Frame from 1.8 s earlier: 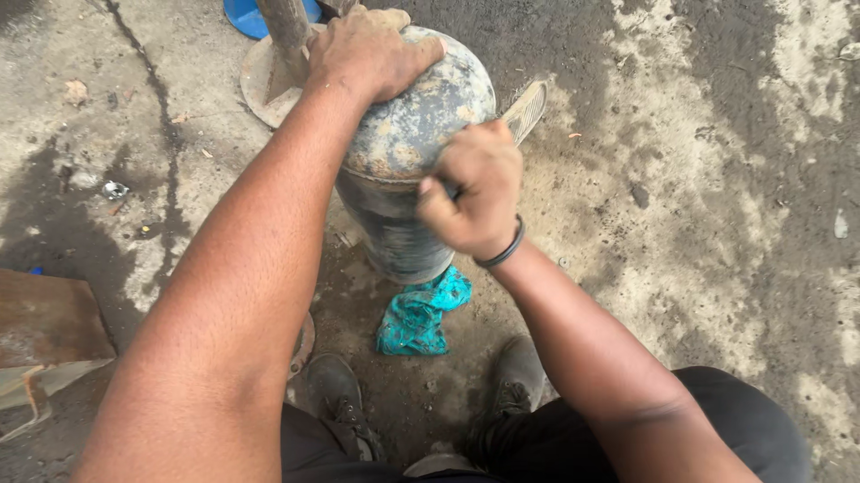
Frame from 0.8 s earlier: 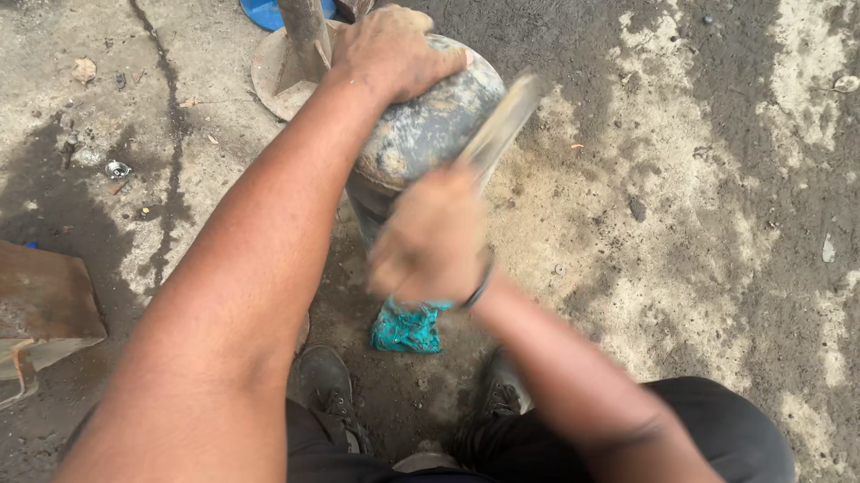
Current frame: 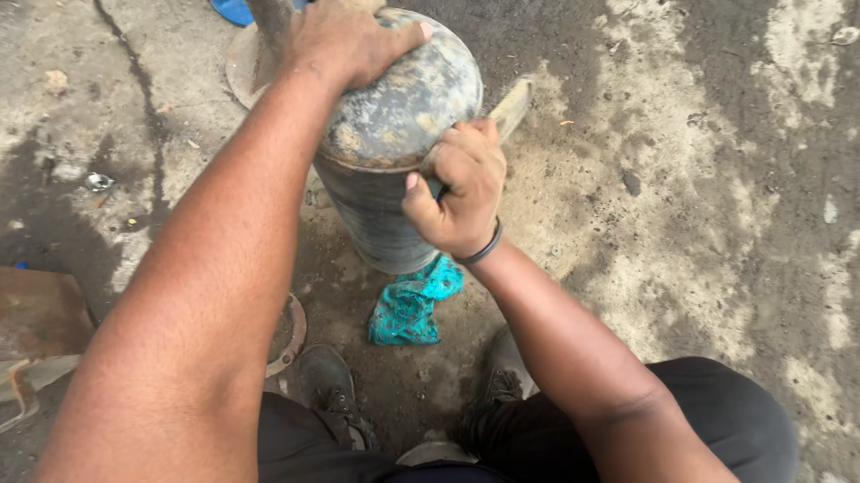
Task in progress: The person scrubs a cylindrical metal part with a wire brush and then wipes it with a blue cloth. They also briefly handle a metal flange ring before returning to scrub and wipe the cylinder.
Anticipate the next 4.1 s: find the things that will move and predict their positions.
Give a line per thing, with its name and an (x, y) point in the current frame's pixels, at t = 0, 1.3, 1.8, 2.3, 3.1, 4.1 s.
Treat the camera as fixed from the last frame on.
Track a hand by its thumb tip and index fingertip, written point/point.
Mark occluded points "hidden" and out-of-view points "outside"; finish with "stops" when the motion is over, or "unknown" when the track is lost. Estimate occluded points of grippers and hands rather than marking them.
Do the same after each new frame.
wire brush: (473, 142) (461, 157) (475, 162) (467, 160) (474, 155) (471, 167)
left hand: (428, 31)/outside (445, 53)/(394, 13) (434, 41)/(380, 6) (431, 38)/(380, 12) (427, 39)/(384, 11) (434, 26)/(392, 22)
right hand: (391, 202)/(405, 205) (379, 216)/(394, 219) (371, 211)/(397, 216) (369, 215)/(400, 218) (393, 200)/(413, 203) (388, 225)/(406, 223)

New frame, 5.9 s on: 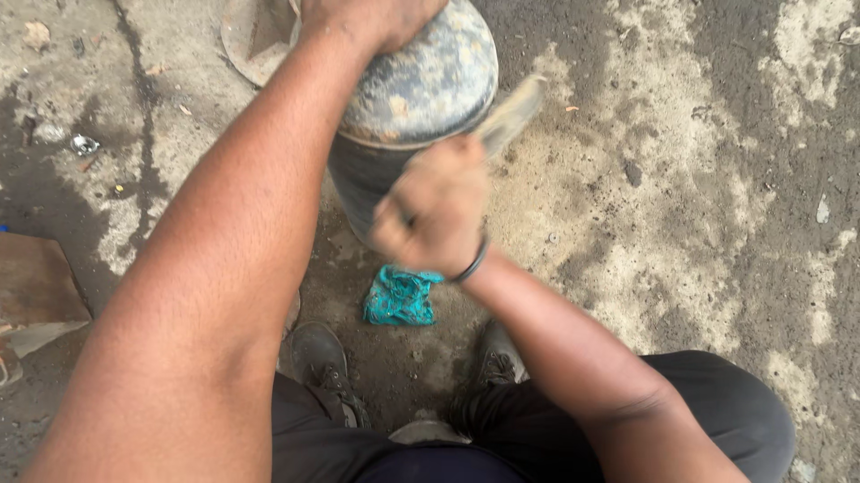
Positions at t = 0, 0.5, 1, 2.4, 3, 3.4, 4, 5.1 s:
wire brush: (477, 145) (464, 148) (456, 140) (473, 114) (421, 215) (536, 101) (603, 54) (492, 67)
worn gray metal cylinder: hidden (399, 127) (391, 136) (399, 126) (419, 130) (399, 127) (386, 117) (379, 106)
right hand: (374, 218)/(394, 222) (386, 238)/(405, 237) (377, 228)/(395, 230) (396, 205)/(406, 203) (333, 296)/(340, 284) (491, 116)/(519, 107) (700, 9)/(715, 16) (481, 123)/(498, 73)

